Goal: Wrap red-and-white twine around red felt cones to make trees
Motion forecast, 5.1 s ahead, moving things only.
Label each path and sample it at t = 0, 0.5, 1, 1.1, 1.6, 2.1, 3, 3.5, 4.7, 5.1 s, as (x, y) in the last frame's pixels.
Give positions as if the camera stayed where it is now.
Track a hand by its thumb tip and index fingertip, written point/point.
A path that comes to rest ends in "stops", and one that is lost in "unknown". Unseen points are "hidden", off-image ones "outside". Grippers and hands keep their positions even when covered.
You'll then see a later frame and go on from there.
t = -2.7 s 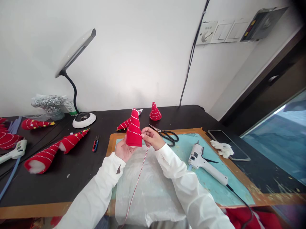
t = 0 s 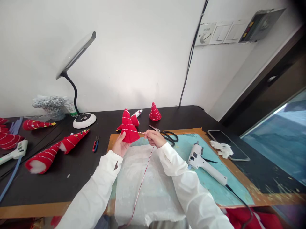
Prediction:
red felt cone: (129, 128) (131, 131) (131, 131) (132, 132) (137, 130) (135, 131) (124, 127) (128, 130) (137, 134) (138, 136)
red-and-white twine: (146, 170) (144, 170) (144, 170) (144, 169) (144, 171) (144, 172) (147, 169) (145, 170) (144, 176) (145, 175)
left hand: (125, 131)/(128, 128) (126, 131)/(133, 134) (126, 132)/(133, 133) (127, 132)/(135, 134) (131, 135)/(136, 132) (132, 137)/(133, 133) (119, 134)/(123, 129) (119, 138)/(123, 126) (137, 138)/(135, 133) (137, 139)/(136, 134)
right hand: (143, 132)/(146, 137) (140, 137)/(141, 139) (141, 134)/(141, 138) (140, 135)/(141, 138) (139, 134)/(144, 138) (140, 138)/(143, 140) (143, 132)/(143, 137) (140, 135)/(141, 137) (136, 139)/(138, 135) (139, 135)/(139, 133)

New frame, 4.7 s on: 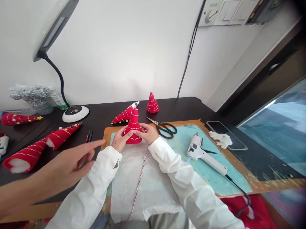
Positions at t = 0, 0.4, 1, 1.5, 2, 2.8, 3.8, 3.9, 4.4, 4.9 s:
red felt cone: (134, 127) (134, 128) (131, 130) (127, 128) (127, 128) (128, 128) (131, 131) (133, 131) (135, 133) (121, 123)
left hand: (134, 130)/(132, 125) (134, 131)/(133, 126) (133, 130)/(132, 126) (128, 126)/(129, 125) (132, 130)/(132, 126) (133, 130)/(129, 125) (136, 134)/(133, 124) (135, 134)/(132, 123) (135, 130)/(131, 124) (115, 122)/(119, 118)
right hand: (133, 131)/(135, 128) (136, 127)/(137, 125) (133, 131)/(133, 128) (134, 129)/(136, 128) (135, 129)/(139, 126) (134, 130)/(138, 128) (138, 127)/(135, 124) (138, 126)/(136, 123) (133, 130)/(136, 122) (128, 138)/(133, 125)

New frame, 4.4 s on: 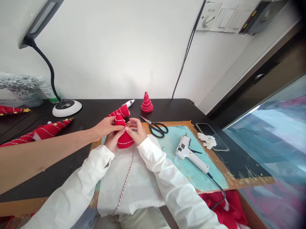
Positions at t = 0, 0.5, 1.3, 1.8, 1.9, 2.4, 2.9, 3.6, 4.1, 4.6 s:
red felt cone: (123, 132) (111, 121) outside stops
red-and-white twine: (130, 169) (128, 166) (11, 194) stops
left hand: (126, 128)/(123, 122) (106, 120)/(111, 115) (120, 127)/(122, 127) (117, 125)/(116, 127) (116, 124)/(114, 128) (110, 125)/(114, 129) (109, 126)/(113, 129) (100, 126)/(106, 126) (70, 126)/(62, 129) (104, 126)/(108, 127)
right hand: (124, 129)/(128, 121) (119, 136)/(125, 123) (124, 138)/(124, 130) (120, 141)/(119, 131) (121, 141)/(119, 133) (119, 140)/(119, 140) stops

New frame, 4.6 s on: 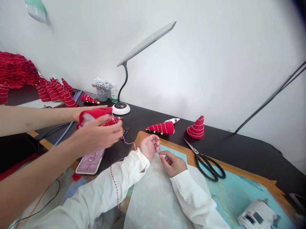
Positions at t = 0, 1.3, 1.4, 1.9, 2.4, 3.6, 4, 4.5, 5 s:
left hand: (153, 136)/(156, 138) (152, 136)/(156, 139) (152, 136)/(156, 139) (152, 136)/(156, 138) (151, 136)/(155, 138) (158, 139)/(158, 140) (164, 144)/(162, 142) (161, 143)/(160, 142) (160, 142)/(161, 142)
right hand: (161, 155)/(160, 156) (162, 156)/(161, 156) (162, 155)/(161, 156) (161, 155)/(160, 157) (161, 156)/(159, 157) (150, 167)/(150, 162) (147, 170)/(149, 171) (152, 167)/(155, 170) (152, 167)/(154, 171)

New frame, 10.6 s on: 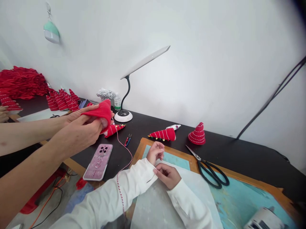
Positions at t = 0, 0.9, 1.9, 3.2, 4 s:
left hand: (163, 150)/(162, 148) (148, 147)/(146, 147) (139, 145)/(136, 144) (157, 147)/(153, 145) (165, 150)/(164, 148)

